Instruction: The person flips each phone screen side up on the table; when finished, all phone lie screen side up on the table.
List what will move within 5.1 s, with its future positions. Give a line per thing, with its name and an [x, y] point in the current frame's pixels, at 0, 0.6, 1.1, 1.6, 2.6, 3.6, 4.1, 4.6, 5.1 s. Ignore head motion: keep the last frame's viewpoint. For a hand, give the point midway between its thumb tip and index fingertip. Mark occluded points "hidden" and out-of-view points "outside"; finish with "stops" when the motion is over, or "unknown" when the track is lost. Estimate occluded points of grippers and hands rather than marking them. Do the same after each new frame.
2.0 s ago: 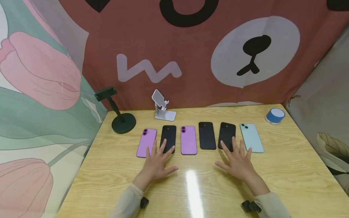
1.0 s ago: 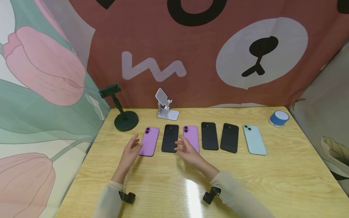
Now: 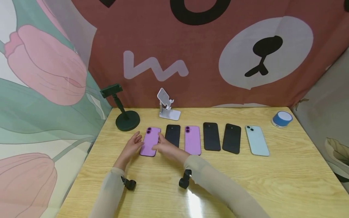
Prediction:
right hand: [157, 141] [155, 140] [154, 140] [154, 139] [159, 136] [158, 132] [159, 132] [160, 131] [161, 130]

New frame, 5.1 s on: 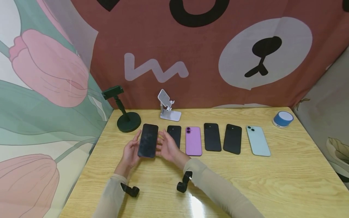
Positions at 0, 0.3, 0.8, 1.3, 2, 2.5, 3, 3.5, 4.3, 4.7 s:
left hand: [140, 136] [137, 135] [138, 133] [138, 131] [135, 131] [135, 132] [135, 131] [140, 129] [156, 128] [159, 129]
right hand: [162, 131] [163, 131] [162, 131] [160, 130] [161, 129] [162, 131] [165, 130] [173, 125] [186, 127] [185, 129]

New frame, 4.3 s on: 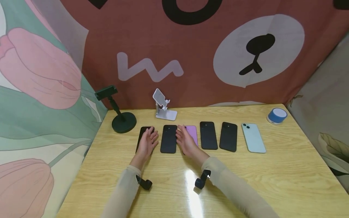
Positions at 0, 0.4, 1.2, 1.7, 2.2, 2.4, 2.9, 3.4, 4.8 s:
left hand: [152, 128] [155, 129] [155, 128] [154, 127] [153, 127] [153, 128] [155, 127] [158, 128] [163, 130]
right hand: [182, 126] [182, 128] [181, 127] [182, 126] [183, 125] [182, 124] [174, 128] [173, 129] [172, 131]

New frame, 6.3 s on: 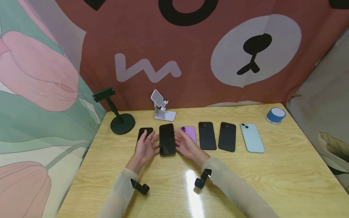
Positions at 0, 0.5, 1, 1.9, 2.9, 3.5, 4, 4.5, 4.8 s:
right hand: [178, 130] [177, 131] [177, 130] [180, 130] [179, 131] [180, 131] [181, 128] [194, 125] [201, 124]

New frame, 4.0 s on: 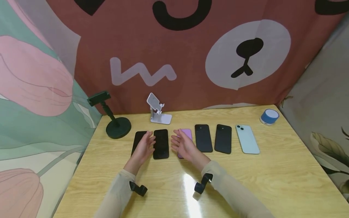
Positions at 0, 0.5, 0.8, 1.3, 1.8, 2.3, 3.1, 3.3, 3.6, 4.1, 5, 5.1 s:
pink smartphone: [187, 137] [187, 137] [187, 137] [187, 137] [181, 142] [180, 143] [184, 143] stops
left hand: [152, 132] [162, 131] [168, 132] [171, 135] [174, 136] [175, 137] [175, 134] [175, 133] [172, 132] [171, 133] unknown
right hand: [178, 131] [190, 128] [197, 126] [196, 128] [195, 130] [194, 131] [195, 129] [195, 128] [195, 128] [193, 128] [184, 133] [184, 134]

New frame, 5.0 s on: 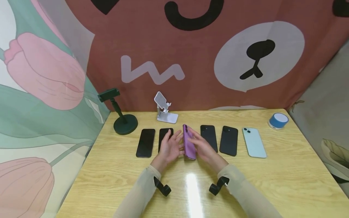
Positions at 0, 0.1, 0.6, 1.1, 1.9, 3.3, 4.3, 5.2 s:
right hand: [190, 133] [190, 134] [189, 136] [192, 133] [197, 131] [201, 131] stops

